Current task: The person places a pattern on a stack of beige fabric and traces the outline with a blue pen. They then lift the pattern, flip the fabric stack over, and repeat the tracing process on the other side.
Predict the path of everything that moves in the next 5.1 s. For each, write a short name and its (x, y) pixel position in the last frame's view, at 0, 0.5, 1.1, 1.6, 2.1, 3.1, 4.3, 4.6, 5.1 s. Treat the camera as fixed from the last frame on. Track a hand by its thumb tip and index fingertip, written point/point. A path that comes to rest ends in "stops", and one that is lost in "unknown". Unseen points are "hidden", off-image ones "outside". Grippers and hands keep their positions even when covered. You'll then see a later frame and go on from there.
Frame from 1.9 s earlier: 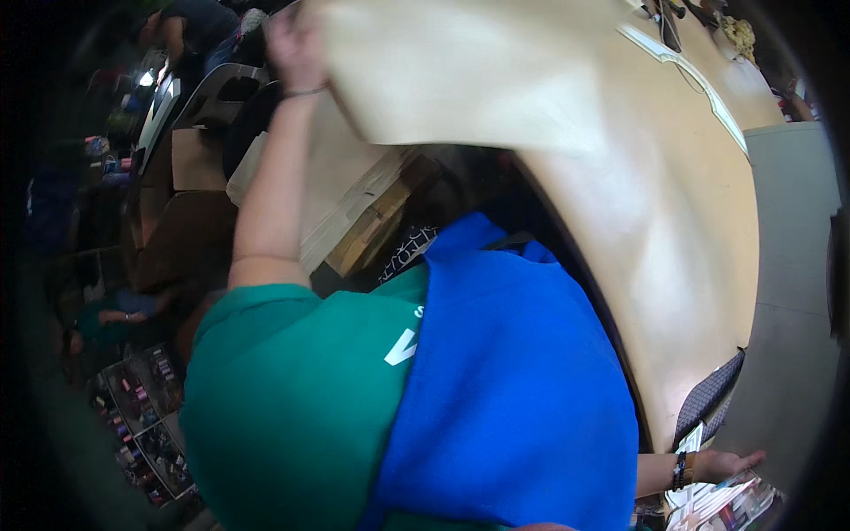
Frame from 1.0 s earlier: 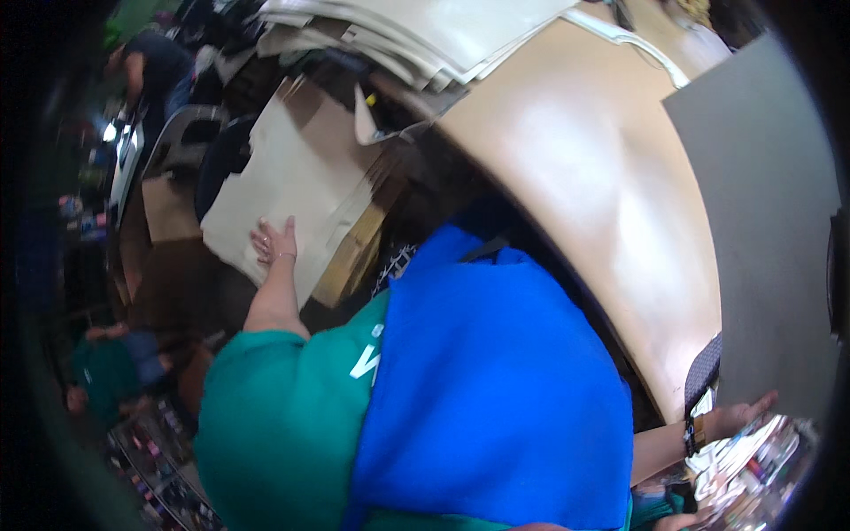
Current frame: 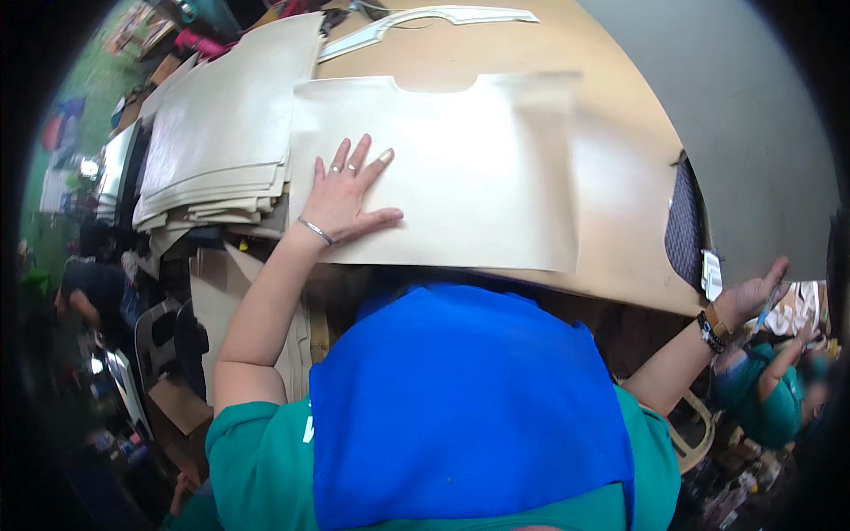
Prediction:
grey cardboard pattern: (737, 133) (628, 136) (511, 187) (513, 181) (511, 178) stops
blue ballpoint pen: (768, 308) (750, 294) (653, 241) (649, 241) (650, 241) (651, 242) (649, 241) (652, 230) (546, 70)
beige fabric sheet: (438, 173) (510, 187) hidden hidden hidden hidden hidden hidden hidden
left hand: (404, 216)/(391, 152) (469, 182)/(464, 135) (379, 144)/(360, 130) (377, 145)/(358, 128) (369, 147)/(355, 128) (379, 147)/(360, 130) (379, 141)/(361, 128) (372, 138)/(371, 100) (425, 144)/(440, 92)
right hand: (785, 262)/(787, 254) (744, 238)/(740, 224) (631, 221)/(649, 210) (625, 224)/(646, 208) (623, 226)/(644, 209) (626, 228)/(645, 209) (623, 227)/(644, 209) (632, 215)/(650, 204) (520, 65)/(517, 62)

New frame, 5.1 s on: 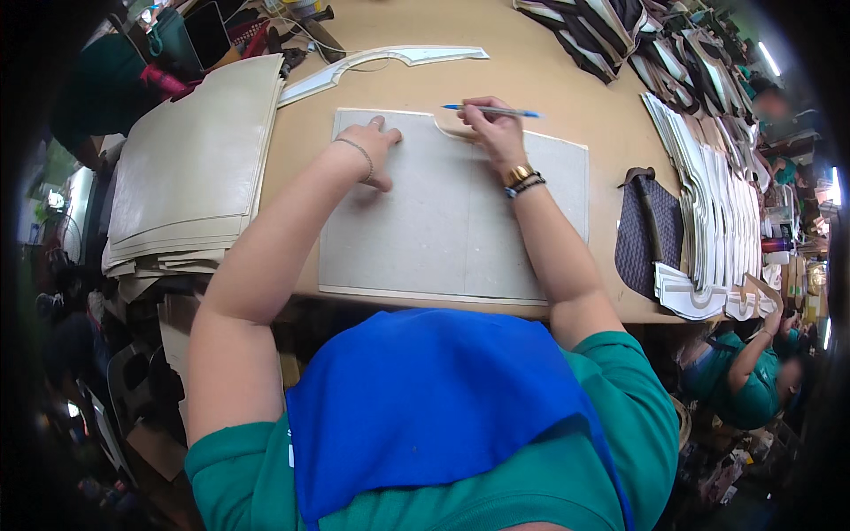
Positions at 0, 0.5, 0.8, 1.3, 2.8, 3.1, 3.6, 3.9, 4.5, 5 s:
blue ballpoint pen: (491, 110) (474, 111) (473, 111) (564, 134) (594, 203) (594, 202) (595, 200) (595, 200) (540, 208) (402, 275)
left hand: (379, 190)/(392, 137) (399, 205)/(396, 138) (399, 205)/(395, 138) (397, 203)/(397, 137) (367, 186)/(343, 151) (366, 183)/(342, 149) (370, 184)/(345, 150) (372, 181)/(346, 147) (390, 215)/(364, 157) (394, 212)/(370, 137)
right hand: (467, 107)/(464, 104) (447, 112)/(451, 114) (447, 113)/(449, 113) (539, 125)/(539, 125) (570, 190)/(589, 180) (570, 188)/(588, 178) (570, 188)/(588, 176) (571, 186)/(589, 176) (515, 197)/(510, 180) (374, 280)/(372, 277)

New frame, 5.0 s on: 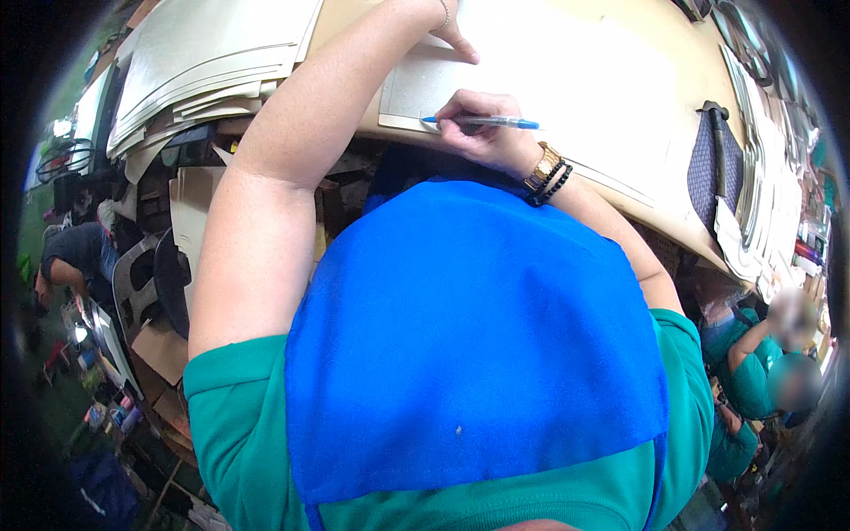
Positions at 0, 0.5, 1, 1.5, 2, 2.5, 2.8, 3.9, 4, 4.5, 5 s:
grey cardboard pattern: (538, 77) (537, 79) (544, 82) (539, 88) (539, 88) (547, 91) (541, 91) (566, 69) (562, 76) (708, 36) (703, 13)
blue ballpoint pen: (481, 121) (478, 122) (612, 169) (600, 174) (605, 176) (676, 220) (674, 219) (680, 187) (700, 180) hidden hidden
beige fabric sheet: hidden hidden hidden hidden hidden hidden hidden hidden hidden (527, 78) (227, 146)
left hand: (471, 62)/outside (470, 61)/outside (462, 60)/outside (460, 59)/outside (459, 59)/outside (442, 54)/outside (443, 57)/outside (457, 65)/(431, 4) (462, 64)/(436, 4) (457, 24)/(425, 1) (110, 235)/(100, 237)
right hand: (446, 121)/(443, 119) (445, 123)/(442, 121) (579, 157)/(577, 157) (569, 162)/(566, 160) (574, 164)/(572, 163) (650, 200)/(651, 199) (648, 199)/(650, 199) (671, 151)/(682, 142) (680, 143)/(687, 134) (781, 207)/(782, 200) (797, 188)/(803, 182)

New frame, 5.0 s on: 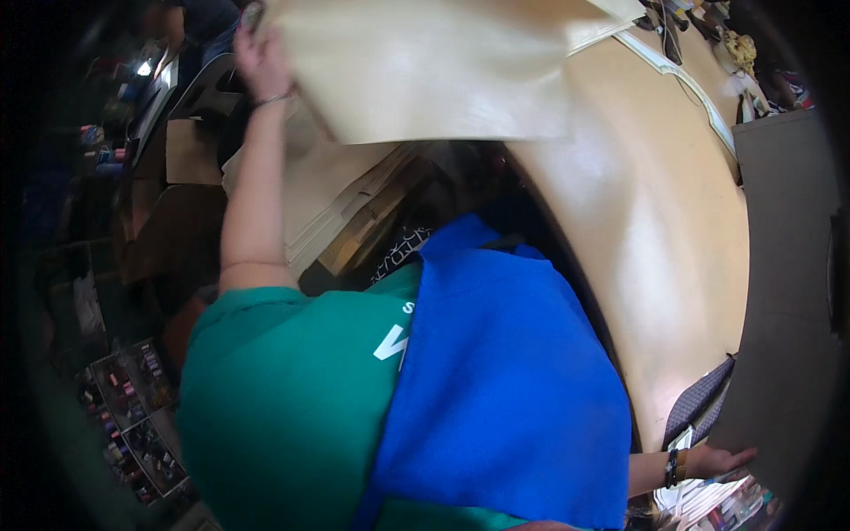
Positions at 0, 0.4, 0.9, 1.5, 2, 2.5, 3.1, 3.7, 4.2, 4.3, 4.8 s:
grey cardboard pattern: (790, 285) (780, 271) (772, 253) (779, 278) (777, 365) (768, 389) (767, 361) (766, 342) (675, 256) (653, 246) (651, 245)
blue ballpoint pen: hidden hidden hidden (711, 467) (696, 478) (689, 484) (692, 480) (691, 475) (686, 415) (677, 386) (673, 381)
beige fabric sheet: (425, 73) (326, 155) (318, 146) (383, 101) stops
beige fabric sheet: (539, 5) (539, 5) (539, 5) outside (627, 127) (659, 169) (654, 231) (646, 233) hidden hidden hidden
left hand: (272, 26)/(262, 18) (278, 182)/(245, 183) (328, 181)/(290, 178) (530, 26)/outside (573, 144)/(589, 105) (617, 173)/(632, 126) (601, 241)/(635, 188) (668, 142)/(660, 132) (596, 101)/(599, 120) (586, 125)/(576, 122) (585, 144)/(576, 110)
right hand: (758, 448)/(765, 448) (761, 437)/(767, 436) (746, 411)/(761, 420) (750, 437)/(757, 435) (729, 456)/(734, 456) (726, 460)/(732, 460) (729, 455)/(735, 452) (726, 450)/(732, 446) (698, 376)/(700, 367) (684, 356)/(690, 352) (680, 353)/(689, 353)

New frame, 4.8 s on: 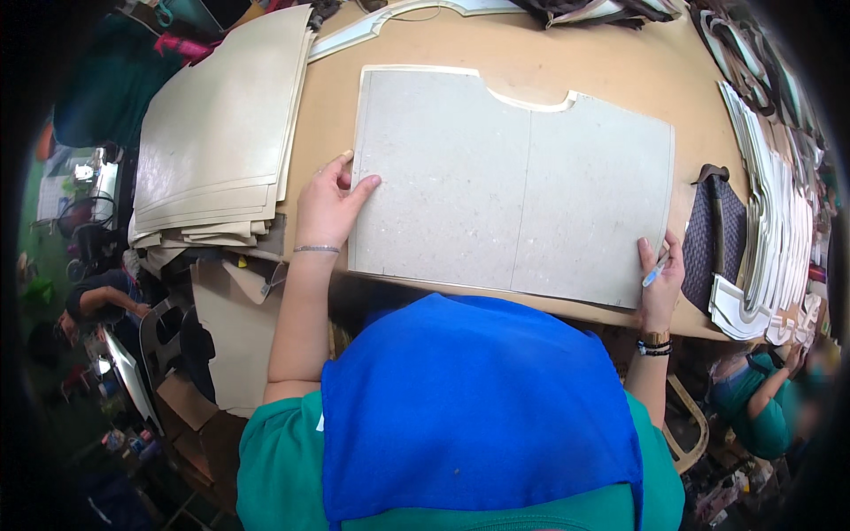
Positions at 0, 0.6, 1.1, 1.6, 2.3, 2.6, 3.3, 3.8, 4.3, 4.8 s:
blue ballpoint pen: (657, 269) (646, 257) (644, 254) (649, 254) (646, 143) (658, 172) (657, 173) (687, 150) (620, 102) (618, 102)
left hand: (376, 182)/(348, 158) (359, 182)/(341, 161) (359, 185)/(341, 167) (364, 182)/(344, 162) (382, 173)/(392, 116) (402, 162)/(384, 112) (400, 162)/(372, 112) (401, 154)/(411, 92) (400, 159)/(432, 84) (403, 159)/(432, 86)
right hand: (642, 241)/(654, 227) (627, 243)/(653, 222) (627, 242)/(651, 224) (630, 243)/(651, 222) (632, 115)/(631, 104) (630, 158)/(653, 142) (628, 158)/(650, 144) (675, 123)/(667, 111) (589, 91)/(591, 93) (588, 92)/(592, 95)

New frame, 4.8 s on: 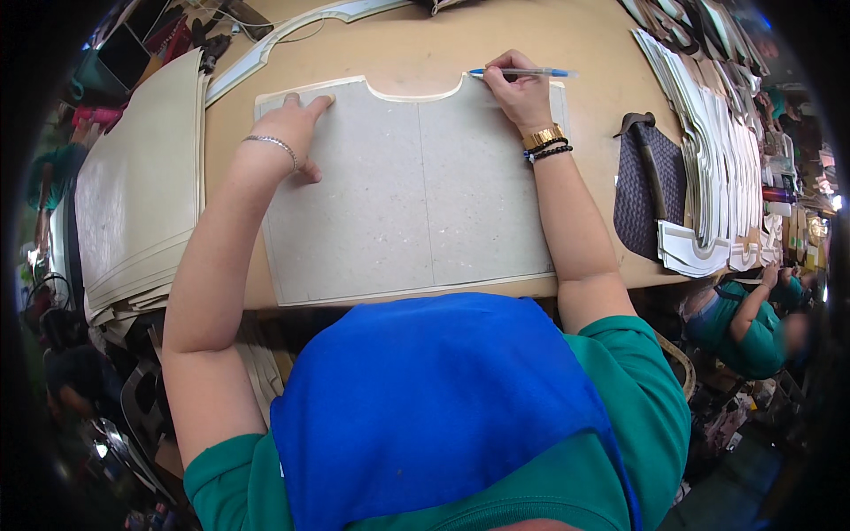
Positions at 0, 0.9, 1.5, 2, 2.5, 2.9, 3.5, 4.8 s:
blue ballpoint pen: (518, 72) (415, 62) (525, 98) (590, 209) (589, 216) (591, 215) (584, 228) (582, 206)
left hand: (309, 182)/(325, 101) (310, 179)/(328, 101) (311, 174)/(299, 118) (294, 234)/(264, 195) (328, 363)/(327, 348) (329, 345)/(321, 332) (334, 344)/(329, 341) (277, 286)/(273, 274)
right hand: (485, 69)/(490, 71) (379, 71)/(384, 72) (495, 77)/(493, 66) (564, 197)/(579, 176) (565, 206)/(577, 185) (570, 205)/(579, 184) (557, 232)/(574, 199) (559, 196)/(572, 180)

